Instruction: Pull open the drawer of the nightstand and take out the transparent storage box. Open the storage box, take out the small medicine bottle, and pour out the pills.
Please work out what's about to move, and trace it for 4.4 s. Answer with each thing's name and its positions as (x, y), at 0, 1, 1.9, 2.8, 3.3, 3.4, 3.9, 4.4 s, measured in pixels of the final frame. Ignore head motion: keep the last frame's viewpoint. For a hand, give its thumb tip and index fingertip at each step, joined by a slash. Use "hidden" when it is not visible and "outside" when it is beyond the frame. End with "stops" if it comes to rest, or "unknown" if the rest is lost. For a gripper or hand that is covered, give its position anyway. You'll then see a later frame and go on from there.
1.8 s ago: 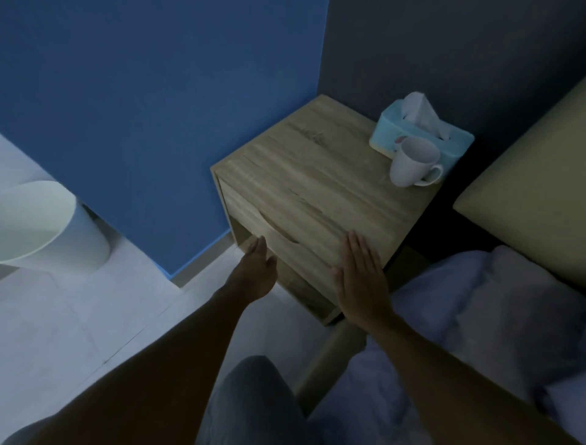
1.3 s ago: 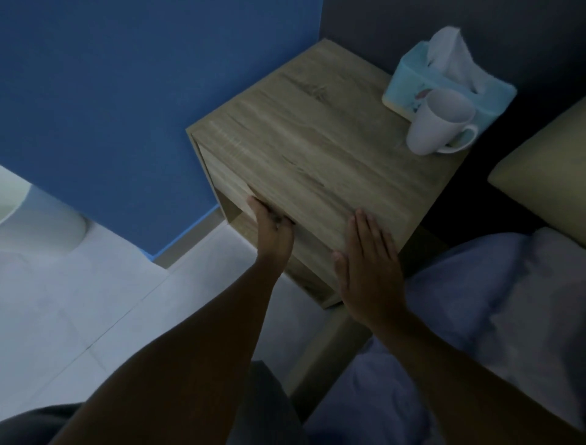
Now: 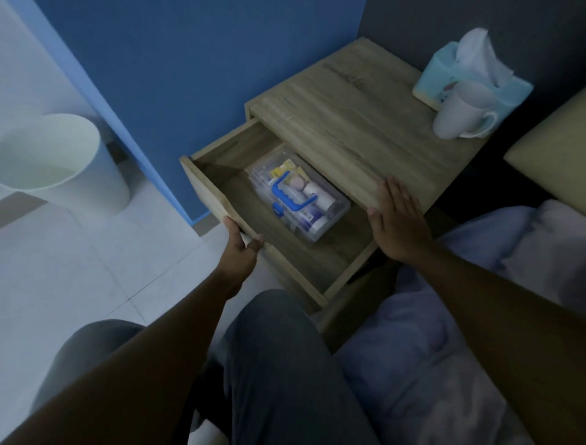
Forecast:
wooden nightstand drawer: (270, 220) (291, 222) stops
transparent storage box with blue handle: (298, 195) (295, 198) (280, 183) (308, 89) (307, 82) (303, 80) stops
small round pink cap: (297, 183) (297, 183) (274, 162) (302, 69) stops
left hand: (263, 235)/(232, 211) (264, 186)/(254, 158) (246, 148)/(230, 139) (273, 47)/(250, 41) (263, 52)/(241, 50) (265, 72)/(253, 72) (286, 82)/(278, 98) (284, 117)/(277, 94)
right hand: (374, 209)/(384, 185) (317, 216)/(345, 195) (317, 194)/(323, 195) (344, 81)/(359, 94) (338, 79)/(367, 54) (327, 90)/(353, 60) (312, 122)/(354, 71) (313, 122)/(351, 73)

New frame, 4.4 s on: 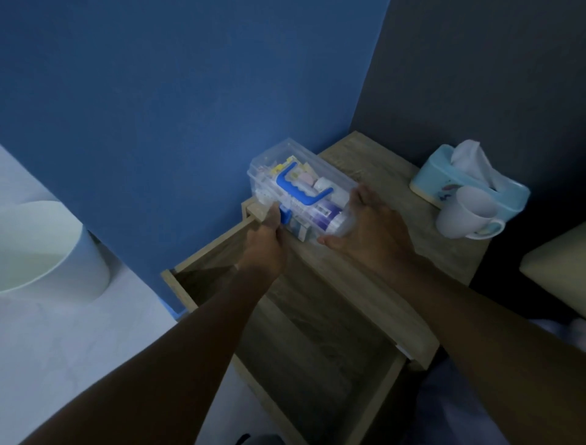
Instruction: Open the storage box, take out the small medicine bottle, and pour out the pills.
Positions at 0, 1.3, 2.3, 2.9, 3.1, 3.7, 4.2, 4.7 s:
small clear pill container: hidden hidden (339, 173) (398, 170) (426, 181) (429, 200) (408, 213) (386, 231)
small round pink cap: (307, 179) (307, 179) (338, 165) (422, 155) (457, 169) (456, 191) (437, 208) (466, 204)
left hand: (284, 227)/(277, 201) (276, 217)/(279, 178) (273, 223)/(276, 178) (394, 159)/(410, 167) (419, 166)/(445, 178) (416, 186)/(434, 192) (398, 198)/(407, 203) (378, 225)/(388, 214)
right hand: (316, 236)/(353, 185) (338, 160)/(330, 142) (333, 168)/(332, 167) (413, 161)/(400, 138) (445, 170)/(425, 148) (445, 208)/(422, 138) (433, 198)/(410, 179) (447, 215)/(447, 185)

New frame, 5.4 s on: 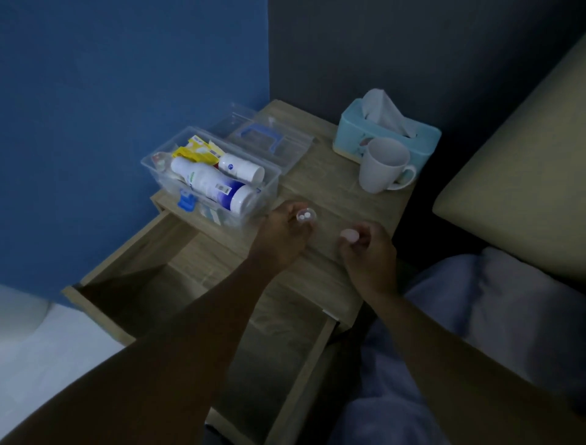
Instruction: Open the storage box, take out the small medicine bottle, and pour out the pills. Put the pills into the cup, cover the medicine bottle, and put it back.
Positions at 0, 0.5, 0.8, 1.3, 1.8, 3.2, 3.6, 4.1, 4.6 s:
small clear pill container: (306, 217) (317, 218) stops
white mug: (384, 166) (384, 166) (384, 166) (384, 166) (379, 164) (351, 192) stops
left hand: (313, 216)/(310, 207) (327, 222)/(317, 206) (322, 234)/(305, 202) (305, 259)/(288, 227) (304, 258)/(288, 227) (294, 275)/(287, 228) (212, 264)/(197, 221) (198, 230)/(177, 180) (195, 244)/(169, 199)
right hand: (342, 238)/(351, 230) (341, 242)/(355, 221) (340, 243)/(354, 223) (359, 223)/(375, 205) (358, 161)/(396, 146) (329, 198)/(370, 150) (275, 168)/(280, 170) (290, 92)/(291, 103) (221, 209)/(227, 181)

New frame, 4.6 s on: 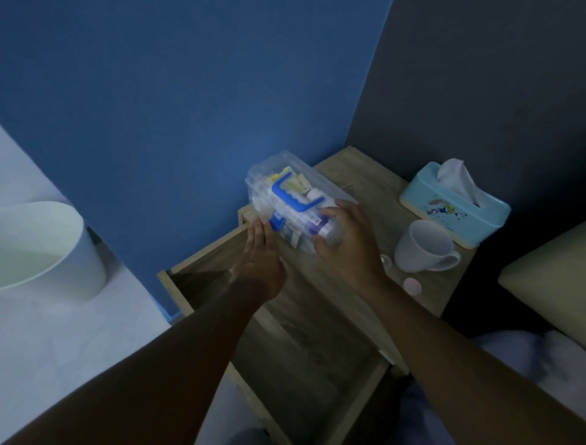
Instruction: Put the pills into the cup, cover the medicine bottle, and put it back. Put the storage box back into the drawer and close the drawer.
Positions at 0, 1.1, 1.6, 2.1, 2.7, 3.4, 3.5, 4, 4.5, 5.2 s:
wooden nightstand drawer: (282, 335) (282, 335) (282, 335) (282, 335) (282, 335) (282, 335) (282, 335) (282, 335) (282, 335) (262, 341)
transparent storage box with blue handle: (300, 202) (302, 200) (302, 201) (302, 206) (296, 222) (272, 321) (275, 326) stops
left hand: (277, 261)/(265, 217) (278, 229)/(274, 211) (283, 242)/(275, 202) (266, 175)/(245, 168) (254, 187)/(239, 187) (232, 284)/(223, 293) (235, 289)/(226, 295) (242, 302)/(236, 302) (241, 309)/(237, 291) (238, 360)/(209, 327)
right hand: (313, 237)/(322, 214) (313, 235)/(309, 207) (312, 238)/(309, 209) (341, 202)/(354, 207) (343, 228)/(347, 226) (321, 341)/(324, 336) (321, 345)/(327, 333) (319, 343)/(327, 331) (316, 340)/(334, 319) (374, 350)/(384, 329)

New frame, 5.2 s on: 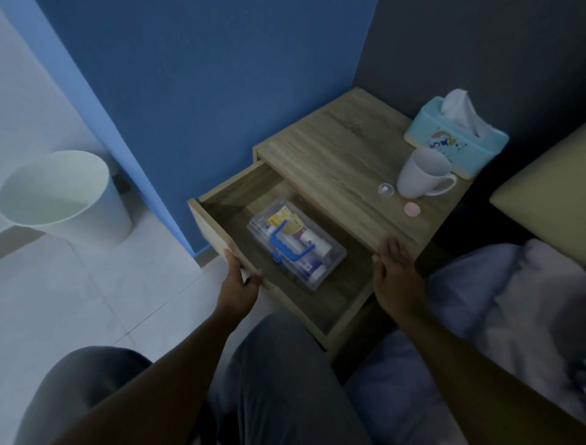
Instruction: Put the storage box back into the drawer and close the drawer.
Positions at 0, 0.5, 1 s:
wooden nightstand drawer: (282, 255) (299, 237) (308, 224)
transparent storage box with blue handle: (296, 244) (318, 226) hidden
left hand: (264, 268)/(237, 245) (294, 243)/(268, 224) (325, 214)/(293, 199)

